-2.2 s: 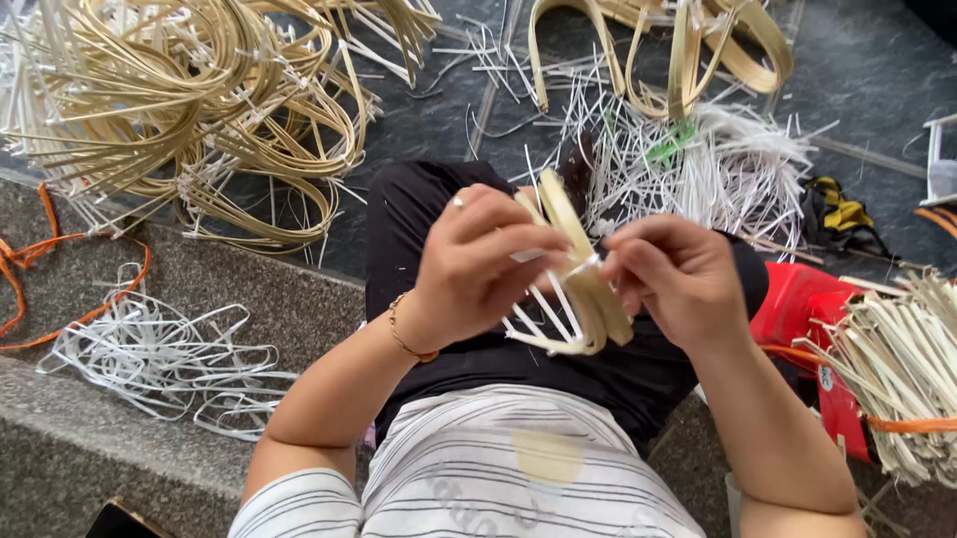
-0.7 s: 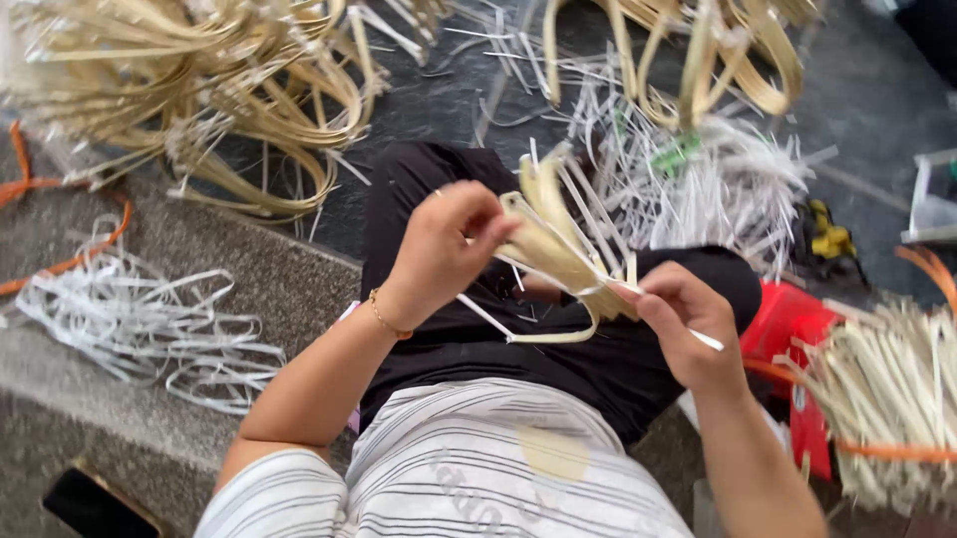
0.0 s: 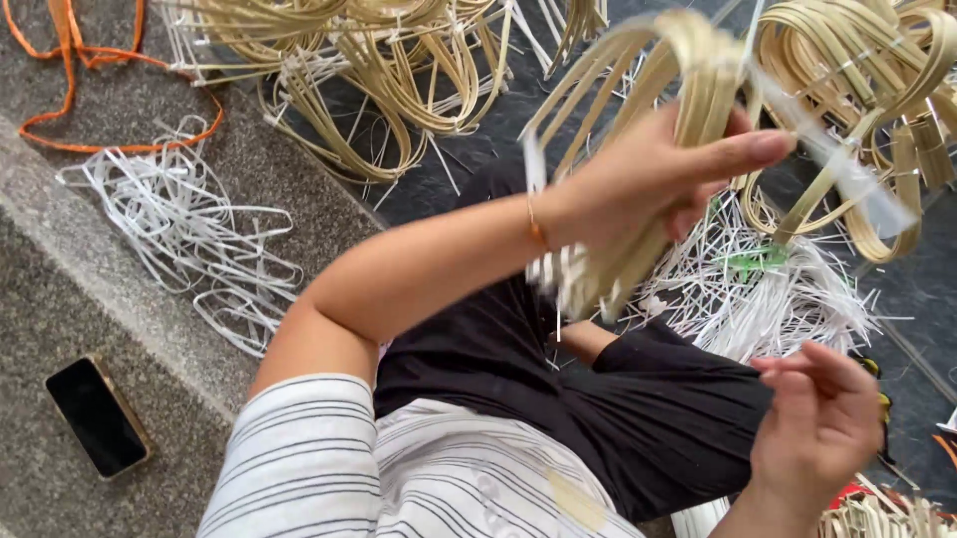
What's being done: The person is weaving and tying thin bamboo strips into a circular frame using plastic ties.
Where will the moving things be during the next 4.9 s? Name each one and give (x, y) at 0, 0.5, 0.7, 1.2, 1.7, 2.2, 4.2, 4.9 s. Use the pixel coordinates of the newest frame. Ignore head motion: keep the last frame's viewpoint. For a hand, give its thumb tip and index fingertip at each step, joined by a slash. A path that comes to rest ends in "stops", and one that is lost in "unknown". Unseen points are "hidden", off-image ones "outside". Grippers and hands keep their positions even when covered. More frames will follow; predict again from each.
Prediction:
bundle of tied bamboo frames: (658, 157) outside outside outside outside outside outside hidden
bunch of U-shaped bamboo strips: (786, 63) (786, 63) (786, 63) (786, 63) outside (828, 68) (717, 314) (502, 251)
left hand: (754, 146)/(743, 145) (603, 3)/outside (567, 170)/(568, 143) (555, 191)/(555, 157) (547, 182)/(545, 156) (668, 265)/(678, 250) (253, 235)/(227, 228) (488, 227)/(496, 193)
right hand: (802, 376)/(814, 360) (736, 368)/(738, 348) (727, 352)/(725, 333) (695, 163)/(699, 154) (691, 128)/(692, 121) (801, 285)/(749, 242) (637, 377)/(636, 363) (593, 312)/(598, 274)

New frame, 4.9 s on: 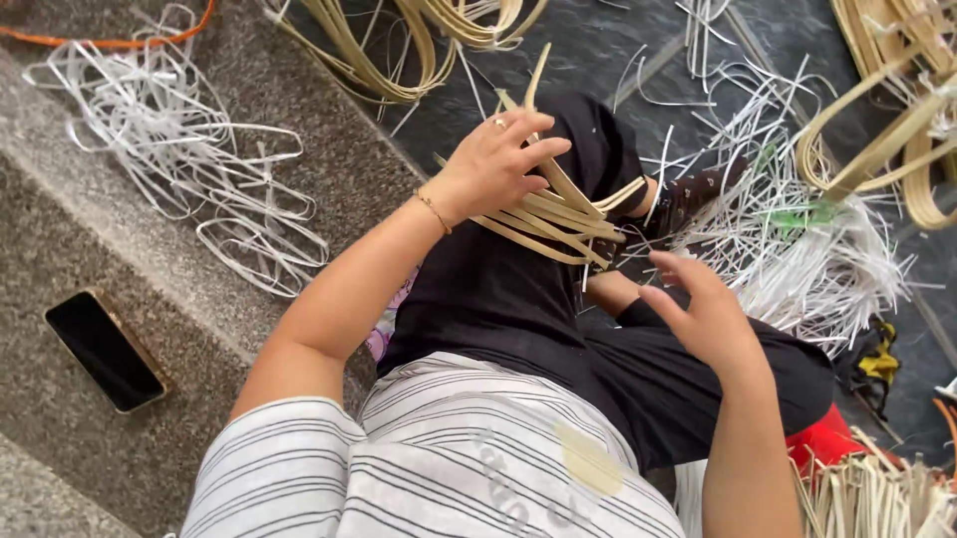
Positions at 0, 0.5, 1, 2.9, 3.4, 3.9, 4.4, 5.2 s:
bunch of U-shaped bamboo strips: (546, 209) (694, 203) stops
long curved bamboo strip: hidden (599, 180) (580, 87) (543, 223) (533, 161) (428, 191) (419, 181) (437, 253)
short bamboo stick with bent ends: hidden hidden hidden (858, 447) (690, 295) (716, 335) (762, 375) (796, 277)
left hand: (542, 181)/(562, 144) (573, 171)/(584, 153) (565, 138)/(568, 108) (679, 146)/(694, 145) (704, 186)/(738, 174) (536, 74)/(517, 91) (487, 41)/(477, 63) (614, 133)/(613, 111)
right hand: (644, 290)/(654, 251) (666, 335)/(673, 304) (584, 318)/(579, 278) (930, 481)/(906, 450) (674, 298)/(661, 290) (706, 340)/(692, 335) (710, 361)/(686, 366) (834, 243)/(795, 246)

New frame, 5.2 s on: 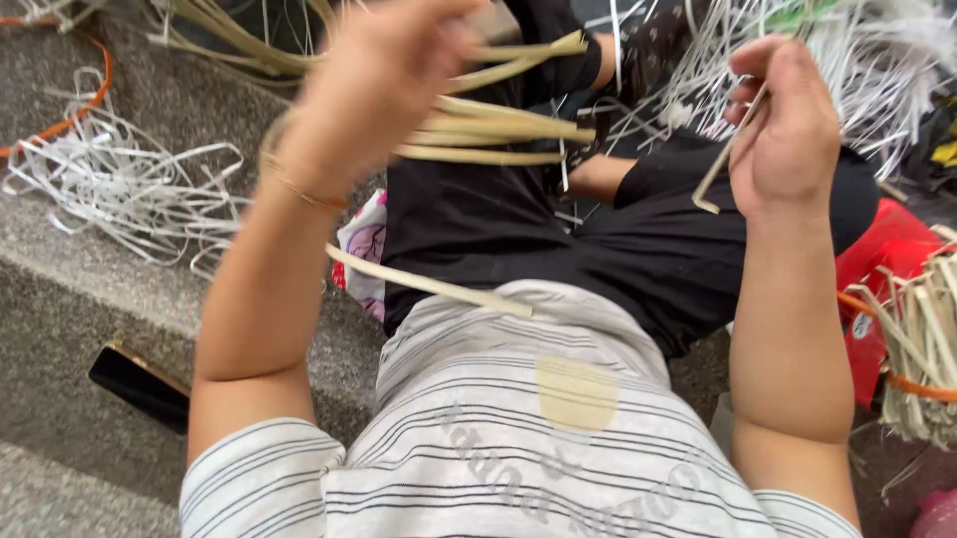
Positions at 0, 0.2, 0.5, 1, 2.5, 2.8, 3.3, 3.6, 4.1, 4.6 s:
long curved bamboo strip: (344, 257) (340, 172) (352, 166) (352, 164) (357, 121) (358, 137) (363, 140) (375, 137) (376, 139) (377, 148)
short bamboo stick with bent ends: (748, 120) (737, 95) (708, 98) (599, 176) (558, 200) (563, 204) (560, 206) (571, 215) stops
left hand: (460, 62)/(452, 37) (596, 233)/(597, 170) (601, 219)/(584, 181) (585, 156)/(601, 92) (550, 64)/(569, 43) (542, 126)/(595, 102) (543, 143)/(595, 119) (586, 161)/(605, 135) (600, 161)/(607, 148) (593, 166)/(619, 135)
right hand: (775, 61)/(734, 85) (795, 48)/(733, 81) (754, 67)/(706, 91) (609, 195)/(574, 185) (550, 204)/(549, 212) (560, 188)/(556, 209) (555, 201)/(543, 216) (597, 172)/(589, 168) (606, 165)/(591, 168) (619, 152)/(604, 164)

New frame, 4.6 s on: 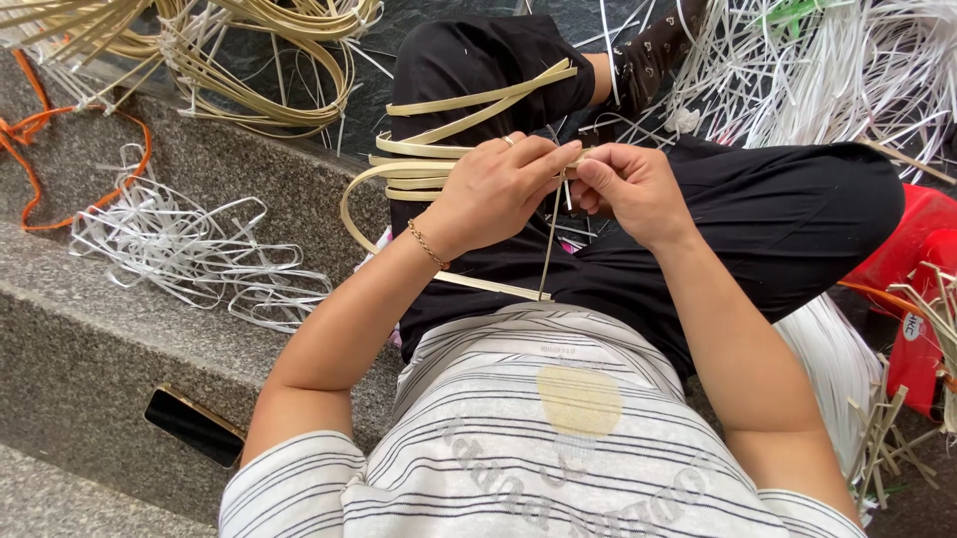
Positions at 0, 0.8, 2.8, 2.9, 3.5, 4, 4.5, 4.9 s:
long curved bamboo strip: (347, 203) (344, 205) (368, 213) (364, 217) (342, 224) (348, 224) (339, 228) (337, 228)
short bamboo stick with bent ends: (552, 239) (542, 255) (557, 255) (556, 259) (538, 253) (550, 256) (538, 264) (536, 266)
long white plastic tie: hidden hidden hidden (803, 223) (809, 174) (556, 56) (625, 133) (610, 125)
left hand: (558, 185)/(577, 152) (554, 180)/(556, 176) (548, 185)/(553, 184) (550, 185)/(551, 191) (536, 177)/(532, 177) (555, 192)/(559, 184) (557, 204)/(561, 195) (560, 205)/(558, 195)

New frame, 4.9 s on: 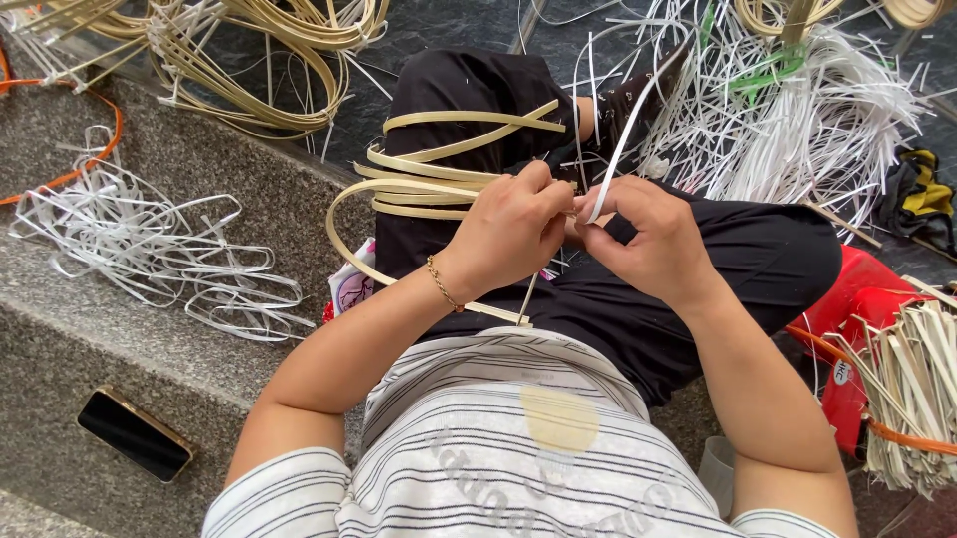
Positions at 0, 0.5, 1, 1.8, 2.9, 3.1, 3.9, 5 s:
long curved bamboo strip: (332, 220) (330, 222) (331, 223) (331, 231) (343, 225) (342, 228) (377, 289) (335, 236)
long white plastic tie: (621, 149) (622, 150) (625, 143) (604, 161) (674, 224) (639, 120) (531, 98) (553, 103)
left hand: (561, 221)/(562, 211) (561, 219)/(560, 213) (560, 217)/(564, 205) (552, 202)/(553, 201) (569, 219)/(556, 216) (577, 231)/(564, 227) (539, 221)/(533, 223) (545, 200)/(549, 192)
right hand: (587, 225)/(585, 211) (586, 218)/(585, 205) (583, 215)/(586, 203) (550, 251)/(556, 254) (584, 189)/(585, 197) (562, 159)/(572, 186) (533, 212)/(529, 243) (551, 229)/(542, 217)

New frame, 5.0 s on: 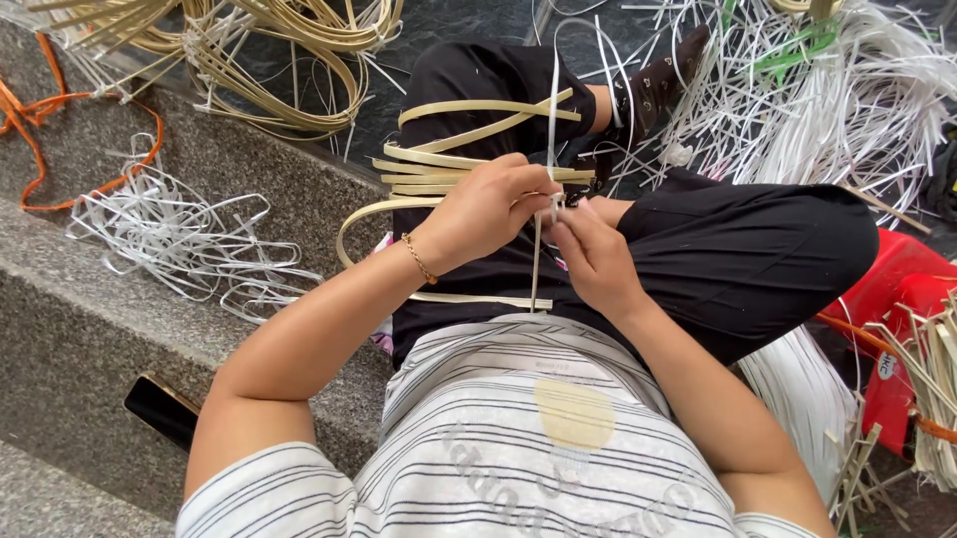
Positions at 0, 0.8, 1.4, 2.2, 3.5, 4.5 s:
long curved bamboo strip: (342, 239) (344, 257) (344, 260) (340, 273) (362, 305) (329, 250)
short bamboo stick with bent ends: (537, 263) (540, 260) (541, 275) (535, 282) (521, 269) (514, 254)
long white plastic tie: (553, 105) (577, 144) (575, 159) (564, 151) (565, 141) (723, 221)
left hand: (547, 201)/(551, 192) (530, 226)/(548, 198) (548, 244)/(552, 218) (536, 257)/(539, 244) (514, 204)/(511, 199) (511, 189)/(492, 187)
right hand: (554, 230)/(546, 218) (545, 260)/(558, 265) (564, 217)/(572, 231) (547, 219)/(561, 231) (507, 240)/(491, 227) outside/(928, 207)

